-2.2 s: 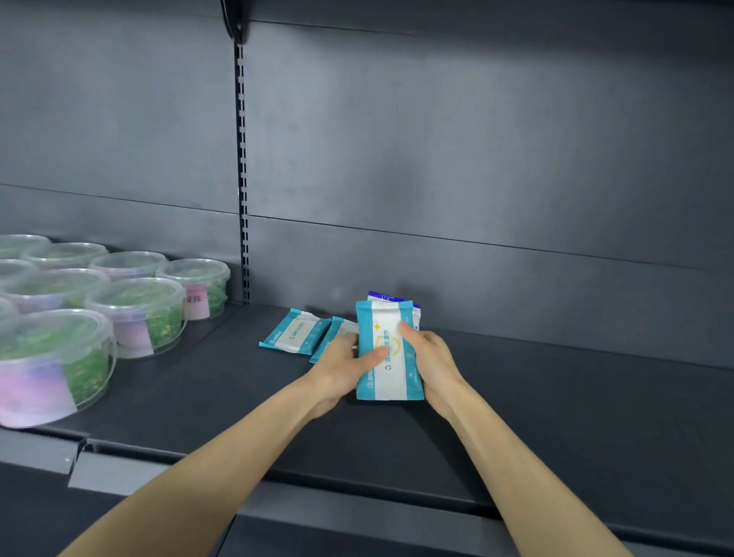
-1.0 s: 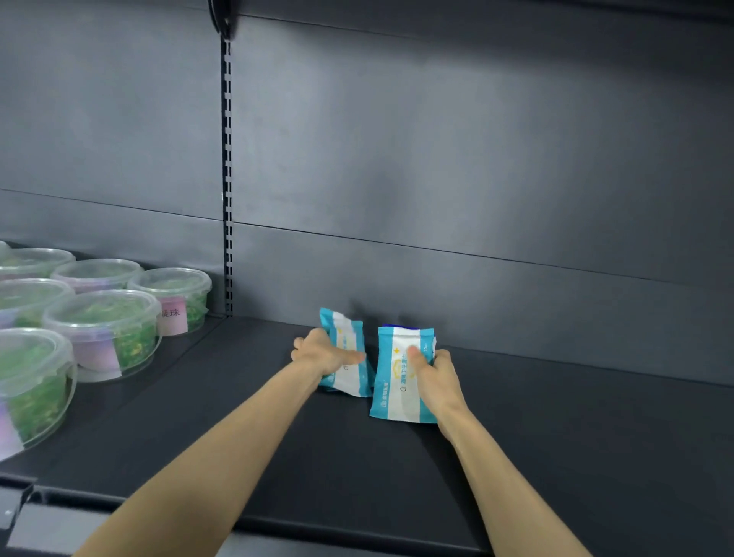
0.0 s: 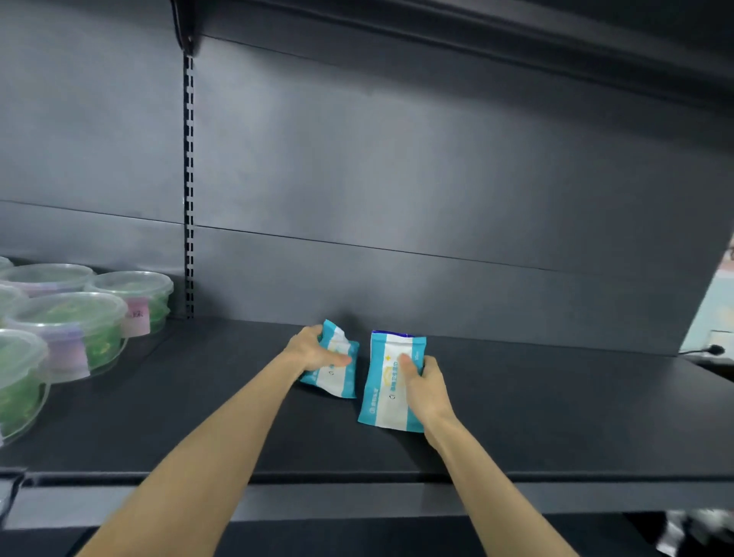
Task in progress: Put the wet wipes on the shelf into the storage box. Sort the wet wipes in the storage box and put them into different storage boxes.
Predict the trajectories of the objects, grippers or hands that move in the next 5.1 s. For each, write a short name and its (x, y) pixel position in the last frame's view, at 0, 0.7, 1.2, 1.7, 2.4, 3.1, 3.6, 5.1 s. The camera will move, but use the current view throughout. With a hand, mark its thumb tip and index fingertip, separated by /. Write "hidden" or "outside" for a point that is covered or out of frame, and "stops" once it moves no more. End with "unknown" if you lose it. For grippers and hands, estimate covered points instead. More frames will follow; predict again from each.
teal and white wet wipe pack: (392, 381) outside outside outside outside outside outside outside
teal and white wet wipe pack: (333, 359) outside outside outside outside outside outside outside
white-backed blue alcohol wipe packs: (392, 334) outside outside outside outside outside stops
left hand: (355, 362)/(331, 340) outside outside outside outside outside outside outside
right hand: (404, 352)/(406, 358) outside outside outside outside outside outside outside

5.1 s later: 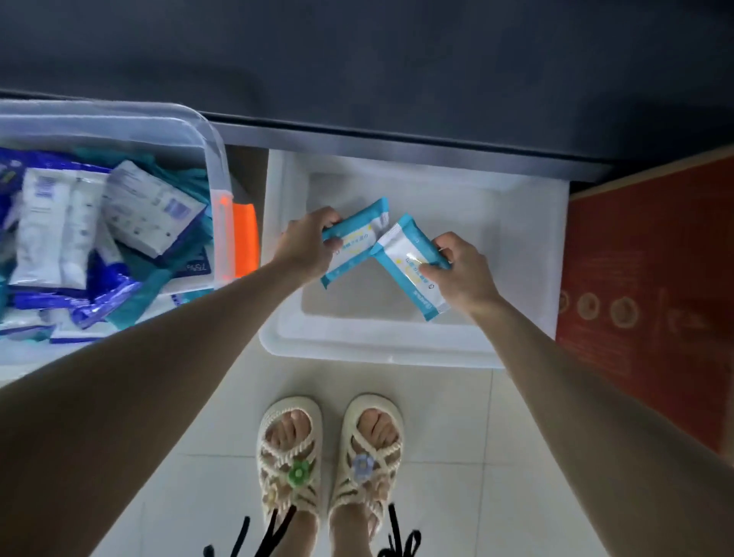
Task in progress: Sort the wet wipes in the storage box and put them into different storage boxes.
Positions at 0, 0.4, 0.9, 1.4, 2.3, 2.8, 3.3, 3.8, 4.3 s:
teal and white wet wipe pack: (413, 266) (407, 230) (392, 332) (396, 274) (405, 269) stops
teal and white wet wipe pack: (353, 241) (353, 213) (339, 292) (346, 255) stops
white plastic bin: (415, 258) (415, 258) (392, 300) (392, 312) stops
left hand: (337, 235)/(340, 225) (340, 202)/(344, 189) (322, 274)/(330, 264) (326, 241)/(327, 222) outside outside outside outside outside
right hand: (423, 264)/(428, 251) (413, 232)/(417, 218) (403, 329)/(401, 313) (411, 265)/(410, 251) outside/(6, 292) outside outside outside outside

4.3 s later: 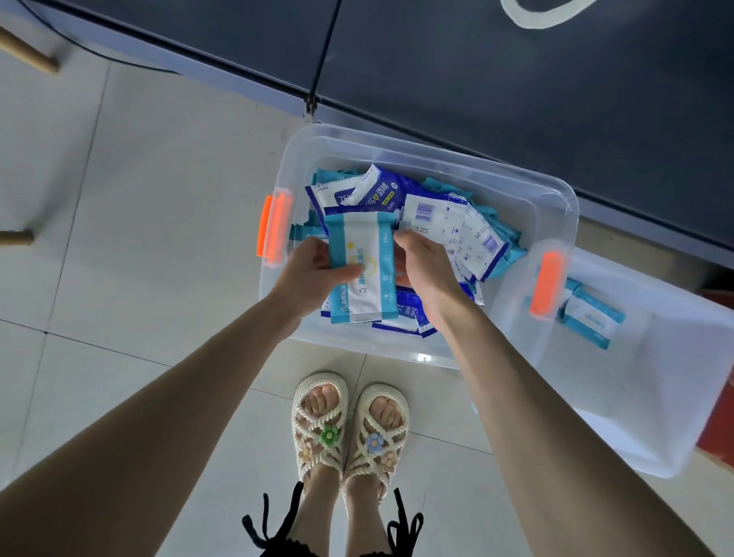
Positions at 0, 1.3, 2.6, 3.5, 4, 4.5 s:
teal and white wet wipe pack: (362, 266) (651, 410) hidden (541, 319) stops
blue and white alcohol wipe pack: (358, 211) (695, 423) outside outside outside outside
blue and white alcohol wipe pack: hidden (712, 494) outside outside outside outside
left hand: (361, 271)/(342, 258) (647, 401)/(628, 371) outside outside outside outside
right hand: (395, 235)/(383, 254) (722, 412)/(714, 399) outside outside outside outside

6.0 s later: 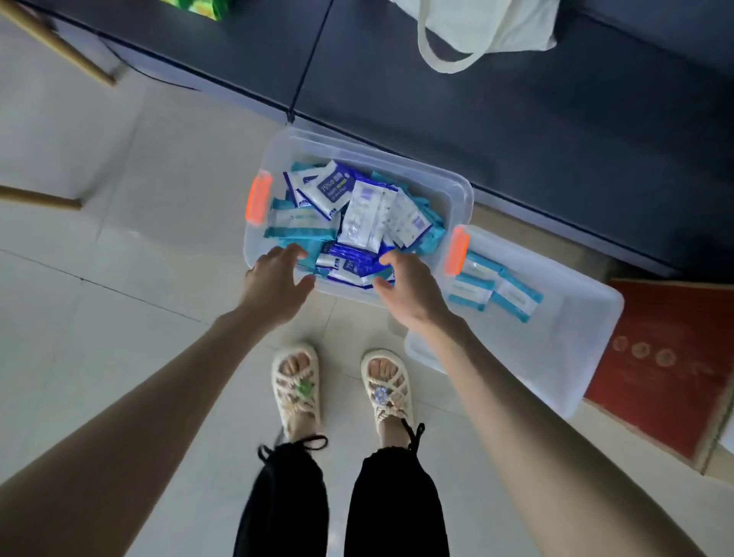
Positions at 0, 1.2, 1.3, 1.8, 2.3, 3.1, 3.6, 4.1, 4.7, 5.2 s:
teal and white wet wipe pack: hidden (352, 253) (351, 252) (347, 256) (343, 256) (356, 226) (362, 208) (360, 209) (368, 218) (434, 219)
teal and white wet wipe pack: (300, 222) (300, 222) (306, 221) (307, 239) (305, 242) hidden hidden hidden hidden hidden
teal wet wipe packs with barcode: hidden (305, 250) (305, 250) hidden hidden (312, 225) (320, 190) (324, 195) (317, 216) (378, 206)
left hand: (311, 273)/(303, 254) (305, 228)/(297, 208) (310, 229)/(296, 202) (313, 224)/(306, 242) (309, 231)/(312, 240) (300, 208)/(299, 198) (318, 193)/(311, 165) (334, 204)/(320, 172) (330, 208)/(331, 204) (389, 186)/(386, 176)
right hand: (375, 274)/(380, 259) (349, 244)/(359, 244) (348, 244)/(357, 242) (342, 248)/(341, 244) (341, 247)/(337, 242) (353, 212)/(360, 210) (361, 196)/(371, 189) (361, 196)/(372, 188) (368, 207)/(379, 195) (438, 206)/(438, 200)

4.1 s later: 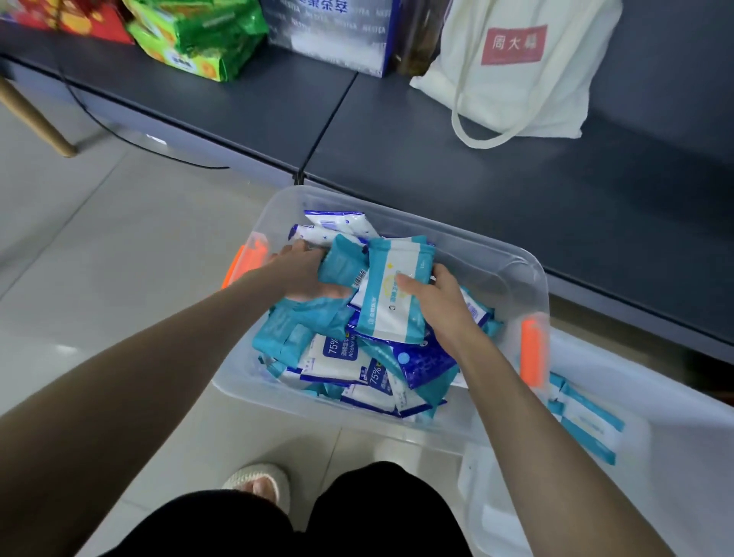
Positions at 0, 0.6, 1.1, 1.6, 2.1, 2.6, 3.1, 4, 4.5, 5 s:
teal and white wet wipe pack: (395, 289) (410, 301) (532, 292) (718, 491) (623, 461) (598, 438) (610, 442) stops
teal wet wipe packs with barcode: (336, 276) (333, 297) (449, 268) (656, 443) (559, 430) (538, 422) (552, 425) stops
white-backed blue alcohol wipe packs: (398, 279) (398, 279) (398, 279) (398, 279) (398, 279) (398, 279) (398, 279) (398, 279) (397, 285) (375, 288)
blue and white alcohol wipe pack: hidden hidden hidden (427, 343) (427, 343) (427, 343) (427, 343) (427, 343) (431, 345) (438, 314)
left hand: (351, 287)/(329, 249) (351, 287)/(350, 283) (465, 238)/(450, 231) (667, 438)/(644, 393) (564, 421)/(559, 388) (538, 410)/(547, 384) (602, 407)/(592, 384) (358, 341)/(338, 328) (406, 292)/(368, 298) (375, 295)/(352, 296)
right hand: (395, 272)/(409, 262) (408, 285)/(421, 270) (536, 272)/(526, 266) (716, 469)/(706, 455) (623, 453)/(612, 429) (590, 429)/(576, 397) (631, 422)/(614, 397) (422, 347)/(434, 330) (419, 334)/(434, 324) (436, 308)/(459, 290)

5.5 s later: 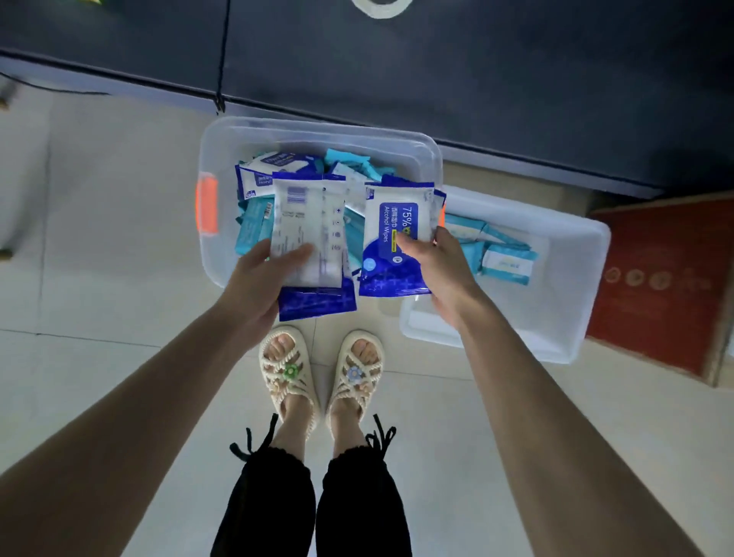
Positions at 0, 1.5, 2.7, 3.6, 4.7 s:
white-backed blue alcohol wipe packs: (310, 239) outside outside outside hidden
blue and white alcohol wipe pack: (397, 238) outside outside outside hidden
left hand: (314, 252)/(315, 239) outside outside outside (284, 294)/(271, 280)
right hand: (393, 237)/(395, 228) outside outside outside (361, 260)/(368, 236)

